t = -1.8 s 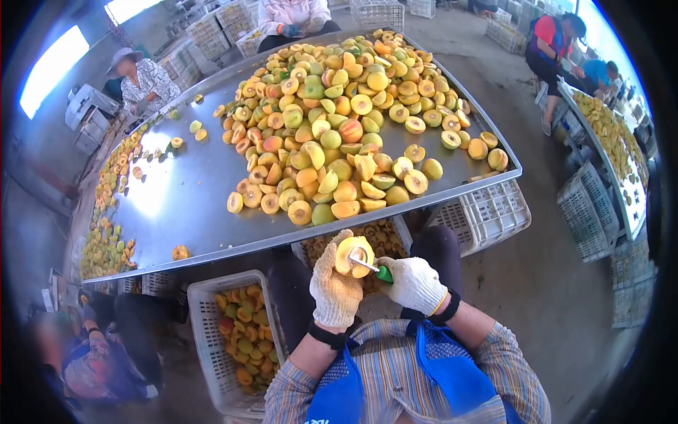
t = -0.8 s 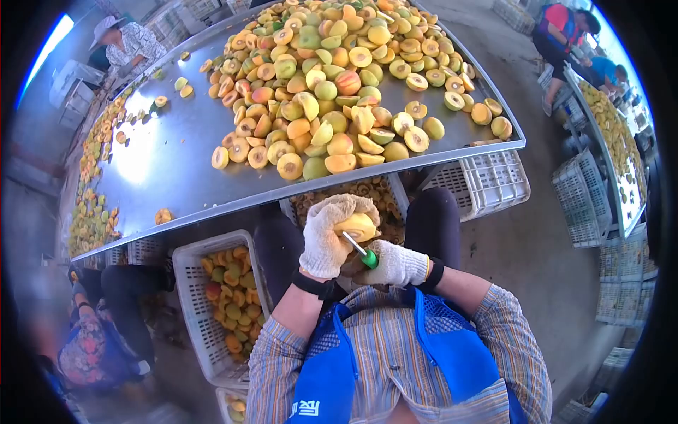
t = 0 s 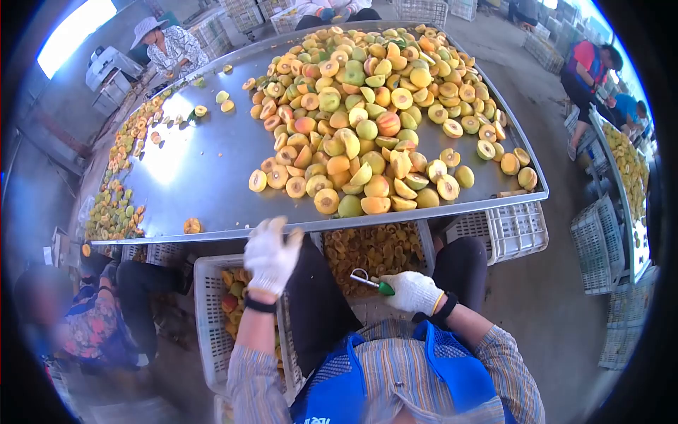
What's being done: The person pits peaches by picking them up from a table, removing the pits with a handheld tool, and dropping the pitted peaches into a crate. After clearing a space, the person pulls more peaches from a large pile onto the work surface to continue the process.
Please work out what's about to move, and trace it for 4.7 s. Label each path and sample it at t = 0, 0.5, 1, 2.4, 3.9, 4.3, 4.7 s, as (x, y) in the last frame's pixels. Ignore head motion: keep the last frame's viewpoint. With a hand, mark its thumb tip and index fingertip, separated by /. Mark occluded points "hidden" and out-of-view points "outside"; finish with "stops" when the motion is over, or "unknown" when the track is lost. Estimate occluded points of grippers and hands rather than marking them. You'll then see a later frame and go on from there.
green-handled pitting tool: (377, 285) (382, 275) (370, 285) (378, 299) (376, 285) (401, 269) (365, 281)
yellow peach half: (326, 201) (313, 203) (340, 273) (372, 296) hidden hidden hidden
greenish peach half: (351, 207) (351, 207) (351, 207) (351, 207) (328, 252) (356, 275) (366, 280)
left hand: (296, 232)/(283, 222) (315, 205)/(306, 195) (316, 247)/(341, 248) (381, 254)/(385, 293) (299, 238)/(331, 224) (326, 257)/(358, 245) (356, 251)/(377, 249)
right hand: (383, 296)/(379, 284) (384, 291)/(381, 270) (370, 296)/(369, 269) (376, 318)/(375, 309) (370, 299)/(367, 275) (391, 282)/(393, 262) (379, 277)/(375, 259)

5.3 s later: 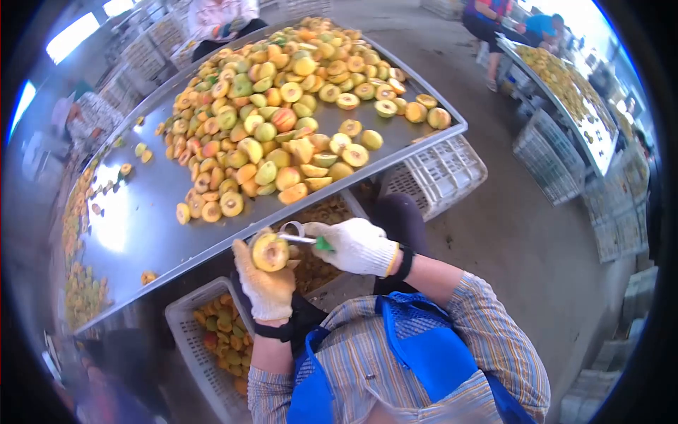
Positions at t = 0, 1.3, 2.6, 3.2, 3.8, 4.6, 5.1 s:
green-handled pitting tool: (312, 242) (322, 258) (323, 265) (320, 268) (318, 286) (316, 256) (286, 254)
greenish peach half: (270, 252) (298, 257) (302, 257) (300, 255) (297, 275) hidden hidden
orange-yellow peach half: (211, 211) (211, 211) (211, 211) (211, 211) (211, 211) (209, 208) (233, 240)
left hand: (234, 243)/(266, 231) (265, 244)/(291, 233) (289, 245)/(304, 240) (272, 240)/(291, 233) (267, 251)/(294, 254) (219, 210)/(205, 207) (210, 239)/(227, 220)
right hand: (318, 250)/(309, 230) (329, 266)/(325, 255) (326, 273)/(326, 263) (326, 278)/(329, 270) (314, 303)/(304, 297) (323, 260)/(317, 244) (286, 268)/(279, 243)

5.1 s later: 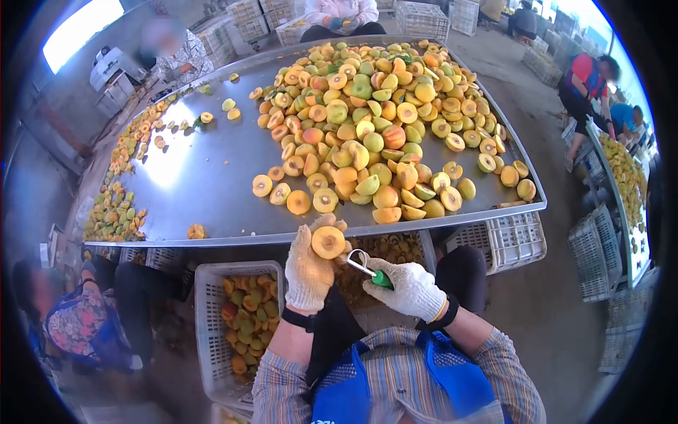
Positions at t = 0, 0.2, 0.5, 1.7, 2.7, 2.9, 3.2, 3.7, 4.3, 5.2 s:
green-handled pitting tool: (373, 273) (377, 280) (384, 288) (394, 273) (373, 285) (372, 290) (372, 302) (391, 277) stops
orange-yellow peach half: (328, 242) (355, 263) (367, 278) hidden hidden hidden hidden hidden hidden hidden
orange peach half: (299, 202) (299, 202) (299, 202) (299, 202) (350, 268) (354, 273) (359, 284) hidden hidden hidden
left hand: (304, 231)/(326, 219) (329, 247)/(356, 241) (335, 259)/(371, 256) (273, 248)/(259, 247) (313, 245)/(355, 244) (318, 248)/(359, 250) (327, 251)/(363, 265) (263, 284)/(250, 278) (355, 186)/(337, 169) (305, 228)/(333, 217)
right hand: (369, 287)/(369, 260) (375, 293)/(377, 268) (384, 299)/(384, 282) (391, 290)/(393, 277) (371, 294)/(374, 279) (370, 298)/(378, 292) (362, 318)/(363, 307) (384, 301)/(379, 289) (379, 293)/(382, 287) (378, 292)/(377, 272)

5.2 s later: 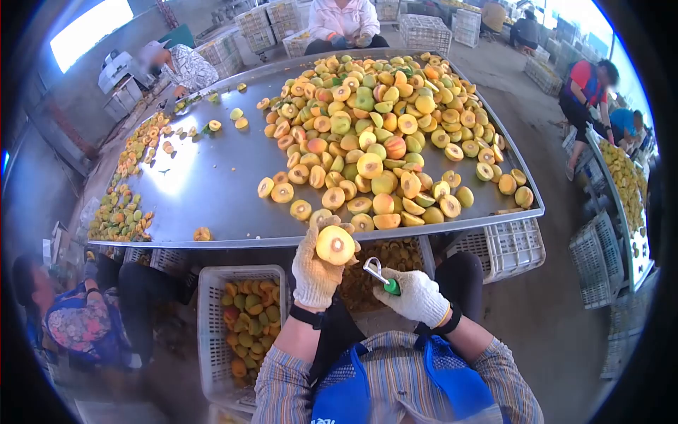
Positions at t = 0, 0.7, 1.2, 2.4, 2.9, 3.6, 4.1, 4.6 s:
green-handled pitting tool: (385, 281) (387, 294) (381, 303) (393, 276) (384, 281) (381, 289) (386, 289) (383, 301)
pale yellow peach half: (335, 245) (374, 284) (373, 287) hidden hidden hidden hidden hidden
yellow peach half: (321, 218) (321, 218) (321, 218) (321, 218) (331, 216) (362, 274) (376, 278) (380, 285)
left hand: (308, 230)/(335, 220) (348, 262)/(375, 262) (338, 251)/(375, 267) (261, 280)/(254, 284) (338, 224)/(328, 214) (329, 250)/(362, 250) (354, 256)/(377, 260) (365, 264)/(382, 266)
right hand: (377, 293)/(376, 274) (390, 304)/(387, 293) (373, 318)/(383, 321) (398, 287)/(404, 283) (385, 293)/(386, 280) (376, 305)/(379, 284) (386, 295)/(388, 290) (382, 310)/(385, 308)

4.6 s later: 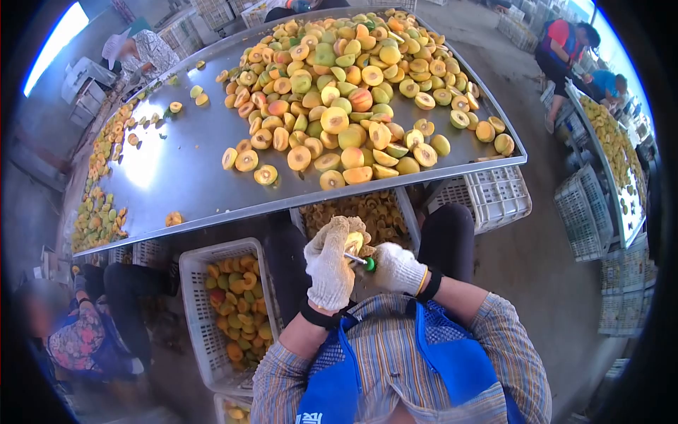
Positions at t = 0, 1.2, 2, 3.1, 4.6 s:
green-handled pitting tool: (363, 262) (371, 235) (365, 220) (367, 264) (368, 245)
orange peach half: (299, 158) (299, 158) (303, 173) (355, 246) hidden
golden peach half: (332, 180) (332, 180) (332, 180) (332, 180) (314, 175)
left hand: (335, 222)/(355, 223) (247, 239)/(238, 239) (298, 169)/(305, 158) (328, 215)/(355, 221) (309, 166)/(312, 161)
right hand: (363, 271)/(367, 269) (373, 248)/(379, 241) (358, 232)/(358, 215) (364, 288)/(371, 275) (372, 256)/(366, 239)

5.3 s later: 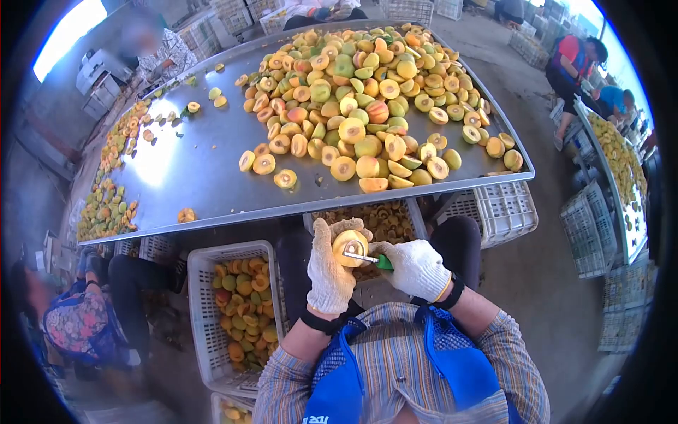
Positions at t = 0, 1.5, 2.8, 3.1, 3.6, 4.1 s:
green-handled pitting tool: (374, 260) (391, 237) (376, 268) (372, 268) (372, 270) (373, 274)
golden peach half: (350, 248) (344, 236) (365, 255) stops
left hand: (314, 223)/(354, 225) (318, 219)/(347, 214) (336, 228)/(369, 236) (332, 227)/(368, 233) (330, 216)/(369, 227) (343, 206)/(373, 239)
right hand: (381, 267)/(374, 251) (384, 249)/(386, 226) (374, 273)/(380, 270) (372, 277)/(380, 274) (358, 287)/(353, 275) (365, 303)/(352, 289)

